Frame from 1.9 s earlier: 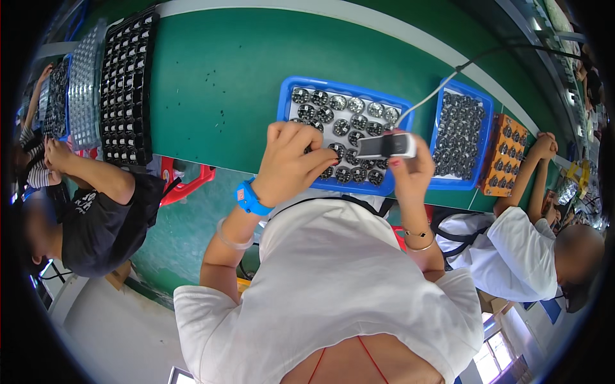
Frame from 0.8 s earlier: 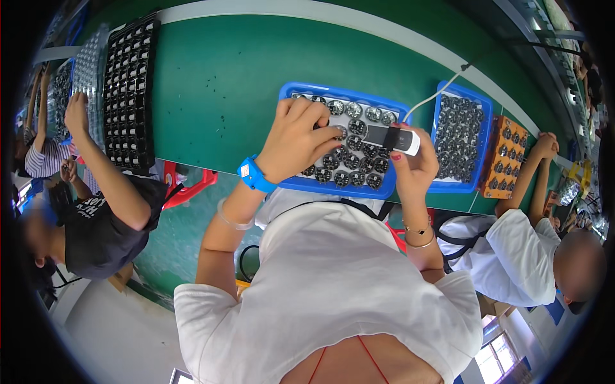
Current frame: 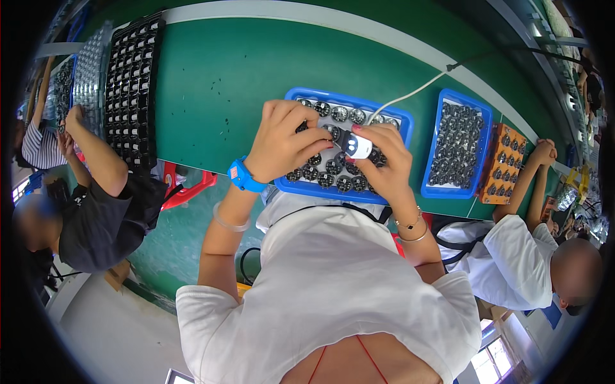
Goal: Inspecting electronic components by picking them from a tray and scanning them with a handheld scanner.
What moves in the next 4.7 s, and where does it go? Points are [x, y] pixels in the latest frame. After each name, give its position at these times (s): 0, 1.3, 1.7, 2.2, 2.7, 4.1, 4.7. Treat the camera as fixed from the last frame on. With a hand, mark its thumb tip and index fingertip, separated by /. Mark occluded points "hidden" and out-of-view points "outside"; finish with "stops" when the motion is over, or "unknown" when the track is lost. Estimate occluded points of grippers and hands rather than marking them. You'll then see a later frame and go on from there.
white corded handheld scanner: [353, 144] [360, 171] [344, 177] [365, 173] [338, 192] [327, 186] [344, 176]
left hand: [327, 145]/[325, 136] [306, 168]/[310, 157] [315, 176]/[318, 169] [311, 172]/[314, 163] [314, 192]/[316, 185] [304, 189]/[304, 178] [297, 190]/[295, 178]
right hand: [351, 157]/[355, 132] [357, 182]/[364, 156] [343, 186]/[344, 163] [359, 187]/[369, 161] [338, 200]/[339, 180] [331, 193]/[328, 170] [337, 187]/[344, 162]

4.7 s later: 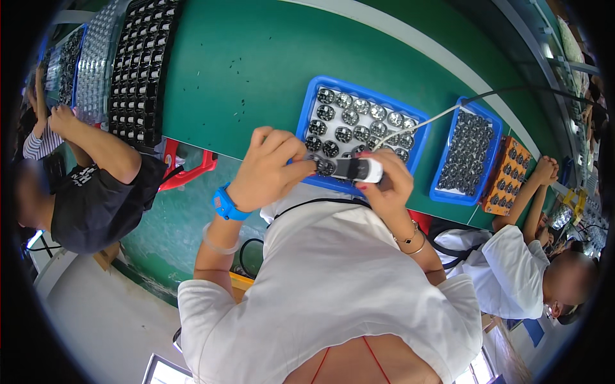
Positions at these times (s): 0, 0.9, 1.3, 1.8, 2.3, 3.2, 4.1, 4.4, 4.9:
white corded handheld scanner: [359, 170] [343, 158] [351, 146] [345, 149] [357, 133] [497, 165] [469, 204] [464, 196] [459, 170]
blue tray of round components: [362, 135] [362, 135] [362, 135] [362, 135] [362, 135] [354, 140] outside outside outside
blue tray of round components: [467, 152] [467, 152] [467, 152] [467, 152] [467, 152] [467, 152] [467, 152] [462, 155] [418, 139]
left hand: [308, 180]/[308, 168] [313, 162]/[315, 152] [310, 146]/[310, 137] [318, 148]/[321, 139] [321, 130]/[322, 121] [321, 190]/[328, 137] [398, 17]/outside [456, 109]/[459, 102] [371, 121]/[377, 98]
right hand: [352, 181]/[362, 156] [342, 170]/[348, 144] [348, 160]/[355, 132] [344, 162]/[348, 136] [353, 146]/[360, 119] [497, 177]/[501, 171] [468, 216]/[474, 210] [464, 210]/[468, 207] [462, 182]/[468, 174]

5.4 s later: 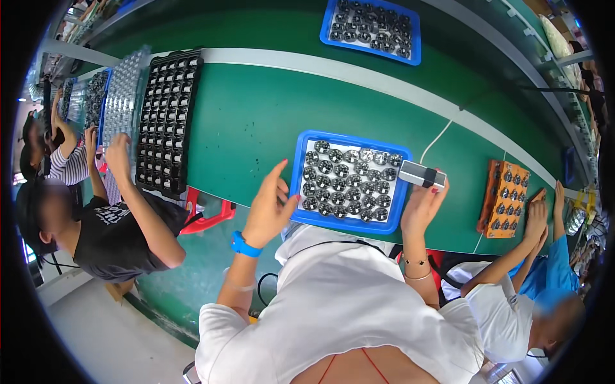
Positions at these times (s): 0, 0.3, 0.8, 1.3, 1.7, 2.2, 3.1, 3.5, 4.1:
white corded handheld scanner: [423, 176] [434, 176] [441, 182] [443, 193] [425, 178] [418, 150] [404, 166] [402, 168] [414, 168]
blue tray of round components: [350, 182] [351, 186] [350, 185] [353, 168] [337, 147] [336, 176] stops
left hand: [293, 197]/[286, 163] [312, 155]/[319, 141] [323, 142]/[328, 131] [348, 130]/[362, 113] [297, 159]/[269, 122] [324, 220]/[331, 195] [384, 170]/[388, 161] [384, 175]/[393, 150] [390, 176]/[392, 147]
right hand: [433, 187]/[440, 169] [449, 185]/[449, 165] [457, 189]/[456, 170] [457, 202]/[457, 183] [437, 185]/[439, 169] [438, 153]/[429, 134] [396, 176]/[407, 154] [395, 179]/[406, 156] [405, 179]/[415, 154]

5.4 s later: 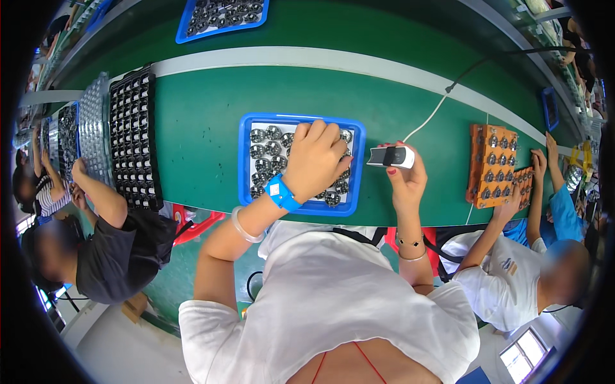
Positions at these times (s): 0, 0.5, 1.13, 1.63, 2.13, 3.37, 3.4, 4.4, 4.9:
white corded handheld scanner: [391, 156] [378, 163] [376, 166] [400, 162] [372, 183] [363, 197] [364, 197] [356, 213] [374, 205]
round metallic component: hidden hidden [358, 158] [342, 152] stops
left hand: [348, 160]/[342, 154] [344, 156]/[338, 153] [352, 171]/[355, 165] [340, 164]/[337, 159] [338, 182]/[338, 177] [341, 202]/[341, 195] [341, 203]/[343, 196] [337, 215]/[337, 209] [320, 207]/[321, 197]
right hand: [384, 168]/[394, 144] [366, 174]/[375, 152] [371, 178]/[376, 153] [396, 172]/[406, 147] [366, 191]/[372, 170] [362, 204]/[365, 182] [361, 205]/[364, 183] [354, 218]/[355, 201] [365, 214]/[373, 192]

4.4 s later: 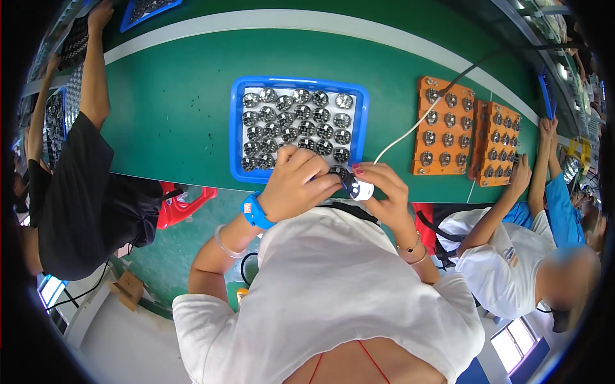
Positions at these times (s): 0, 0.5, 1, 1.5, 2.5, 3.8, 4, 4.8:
white corded handheld scanner: [357, 186] [376, 177] [350, 178] [354, 165] [375, 153] [365, 129] [353, 128] [372, 115]
left hand: [336, 189]/[336, 181] [317, 180]/[319, 169] [329, 179]/[328, 171] [316, 171]/[315, 163] [324, 167]/[321, 160] [324, 131]/[321, 122] [329, 134]/[329, 126] [317, 117]/[317, 104]
right hand: [354, 192]/[356, 173] [366, 187]/[375, 163] [346, 185]/[347, 165] [352, 176]/[357, 150] [368, 166]/[379, 138] [361, 142]/[368, 114] [352, 142]/[352, 114] [364, 131]/[375, 100]

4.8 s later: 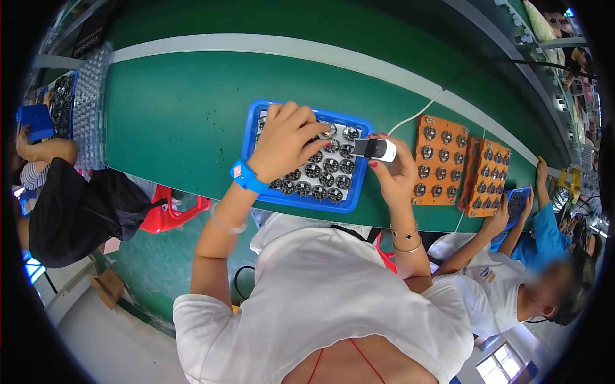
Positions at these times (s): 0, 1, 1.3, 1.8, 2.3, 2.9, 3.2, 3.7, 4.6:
white corded handheld scanner: [375, 149] [378, 140] [346, 137] [374, 134] [343, 156] [367, 161] [357, 169] [342, 174] [343, 188]
left hand: [325, 146]/[327, 134] [324, 140]/[325, 129] [316, 139]/[317, 131] [315, 137]/[313, 131] [318, 159]/[314, 153] [315, 153]/[315, 148] [315, 161]/[315, 153] [318, 178]/[319, 170] [310, 186]/[310, 179]
right hand: [367, 162]/[379, 135] [372, 151]/[385, 126] [347, 150]/[350, 125] [367, 147]/[380, 121] [342, 167]/[345, 142] [362, 173]/[375, 147] [350, 180]/[359, 156] [340, 184]/[343, 162] [343, 198]/[345, 176]

